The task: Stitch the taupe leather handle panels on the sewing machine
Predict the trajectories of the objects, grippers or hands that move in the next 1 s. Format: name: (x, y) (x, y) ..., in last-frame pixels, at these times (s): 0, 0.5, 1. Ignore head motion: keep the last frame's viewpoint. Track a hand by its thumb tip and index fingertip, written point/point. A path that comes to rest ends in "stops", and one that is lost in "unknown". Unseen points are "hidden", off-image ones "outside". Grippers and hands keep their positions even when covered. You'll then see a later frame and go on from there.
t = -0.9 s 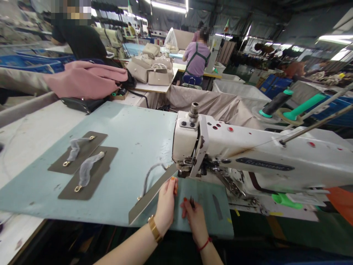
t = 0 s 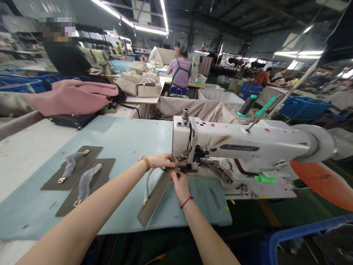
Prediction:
taupe leather handle panel: (155, 197) (171, 206) (172, 208)

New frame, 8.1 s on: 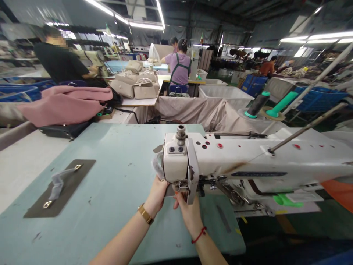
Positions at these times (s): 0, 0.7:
left hand: (175, 175)/(173, 170) (172, 186)/(172, 188)
right hand: (177, 190)/(176, 204) (184, 195)/(176, 202)

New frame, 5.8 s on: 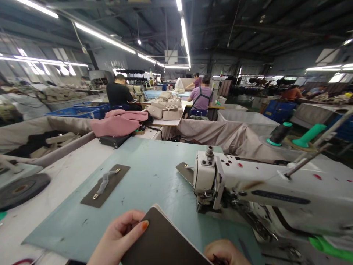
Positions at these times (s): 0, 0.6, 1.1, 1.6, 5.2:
taupe leather handle panel: (161, 244) (169, 247) (174, 252) (178, 258) (167, 213)
small dark thread snips: hidden (208, 249) (203, 244) (201, 245) hidden
left hand: (147, 220)/(147, 227) (155, 235)/(158, 240) (165, 245)/(168, 248) (169, 250)/(175, 256) (175, 222)/(175, 221)

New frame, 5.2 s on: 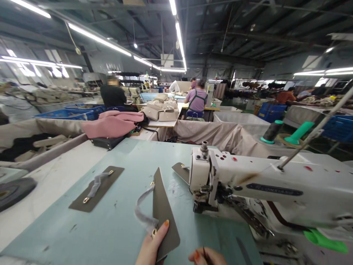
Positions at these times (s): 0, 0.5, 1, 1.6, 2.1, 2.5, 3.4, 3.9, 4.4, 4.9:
taupe leather handle panel: (163, 213) (173, 209) (177, 202) (180, 190) (183, 185) (183, 183) (184, 183) (183, 181) (182, 179) (179, 179)
small dark thread snips: hidden hidden (197, 234) (199, 222) (202, 216) (204, 214) (203, 214) (203, 212) (202, 226) (202, 234)
left hand: (171, 222)/(171, 222) (178, 221)/(181, 221) (184, 207)/(186, 215) (186, 200)/(187, 201) unknown

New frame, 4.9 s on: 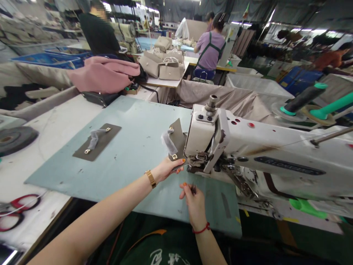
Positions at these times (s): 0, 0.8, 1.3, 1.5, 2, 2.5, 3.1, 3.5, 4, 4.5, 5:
taupe leather handle panel: (175, 128) (175, 128) (175, 128) (169, 135) (138, 167) (124, 166) hidden hidden hidden hidden hidden
taupe leather handle panel: (176, 142) (165, 169) (168, 173) (168, 173) (168, 172) (168, 173) (168, 171) (158, 169) stops
small dark thread snips: (193, 189) (208, 198) (198, 189) (196, 187) (186, 178) (183, 179) (200, 188) (193, 179) (195, 178) (195, 178) (196, 186)
left hand: (186, 160)/(184, 163) (189, 180)/(192, 183) (185, 128)/(187, 122) unknown
right hand: (186, 183)/(181, 193) (199, 193)/(198, 205) unknown

